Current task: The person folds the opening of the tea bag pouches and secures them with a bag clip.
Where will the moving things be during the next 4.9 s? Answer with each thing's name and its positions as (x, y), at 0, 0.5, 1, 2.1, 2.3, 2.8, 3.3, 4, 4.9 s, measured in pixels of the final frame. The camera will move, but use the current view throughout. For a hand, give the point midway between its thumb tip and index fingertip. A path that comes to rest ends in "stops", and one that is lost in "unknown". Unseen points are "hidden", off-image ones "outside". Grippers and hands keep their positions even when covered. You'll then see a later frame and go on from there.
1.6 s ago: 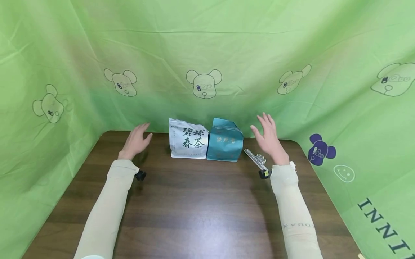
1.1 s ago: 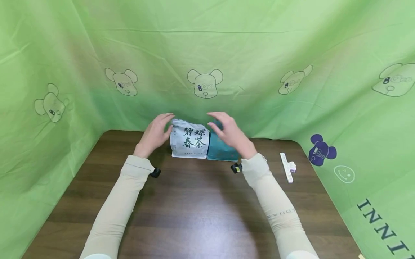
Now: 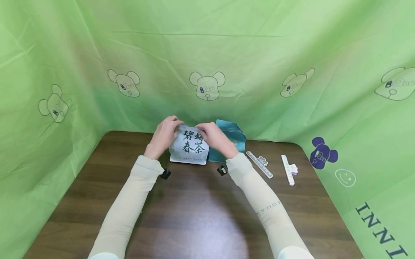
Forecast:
white tea pouch with green characters: (189, 145) (190, 155) stops
left hand: (193, 125) (191, 137) (194, 138) (217, 145) (217, 146) (212, 144) (199, 141) (199, 140) (202, 141)
right hand: (206, 130) (206, 142) (214, 146) (216, 150) (216, 148) (217, 147) (217, 147) (217, 149) (214, 153)

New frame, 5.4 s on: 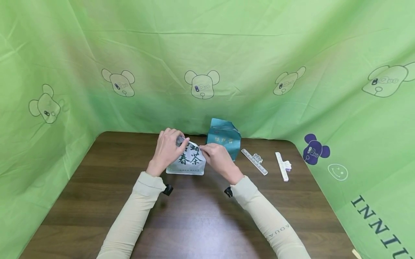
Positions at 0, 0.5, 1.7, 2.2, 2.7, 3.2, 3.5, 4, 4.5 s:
right hand: (211, 149) (212, 147) (209, 150) (208, 151) (204, 149) (200, 145) stops

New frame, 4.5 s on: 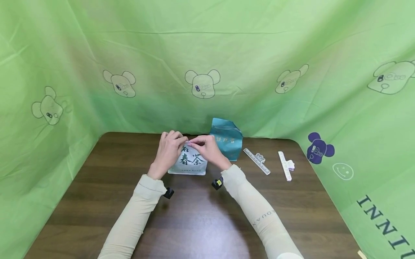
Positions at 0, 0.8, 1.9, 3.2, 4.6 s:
right hand: (199, 144) (204, 145) (207, 146) (213, 149) (199, 142)

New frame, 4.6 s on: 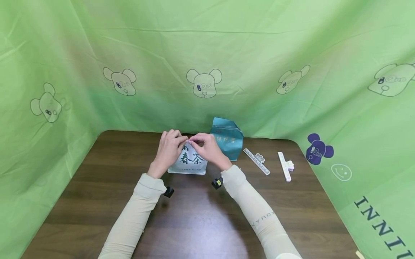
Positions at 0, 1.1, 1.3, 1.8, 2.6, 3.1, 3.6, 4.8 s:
right hand: (199, 142) (200, 142) (201, 142) (202, 142) (204, 143) (206, 143) (207, 144) (212, 147)

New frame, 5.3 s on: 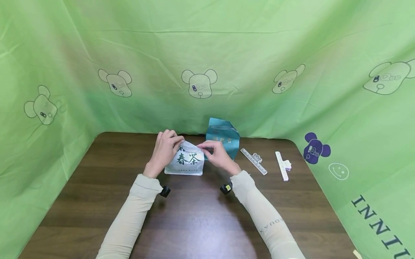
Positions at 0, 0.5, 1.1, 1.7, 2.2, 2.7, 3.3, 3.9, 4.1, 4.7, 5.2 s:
clear bag clip: (254, 161) (254, 161) (254, 161) (254, 161) (254, 161) (254, 161) (254, 162) (255, 163) (254, 163) (251, 166) (239, 163)
right hand: (210, 149) (210, 149) (210, 149) (230, 160) (259, 152) (267, 159) (265, 158) (264, 157) (263, 159) (259, 161) (248, 161)

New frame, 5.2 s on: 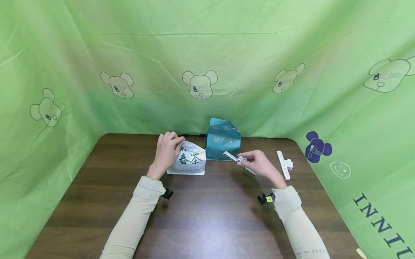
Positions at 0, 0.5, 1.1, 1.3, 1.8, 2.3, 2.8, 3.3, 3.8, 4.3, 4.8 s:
clear bag clip: (240, 163) (226, 161) (219, 155) (218, 156) (217, 156) (212, 155) (206, 152) (201, 149) (198, 148) (197, 147) (195, 146)
right hand: (249, 160) (237, 159) (231, 154) (230, 154) (228, 154) (221, 152) (217, 149) (212, 146) (210, 145) (208, 144) (207, 143)

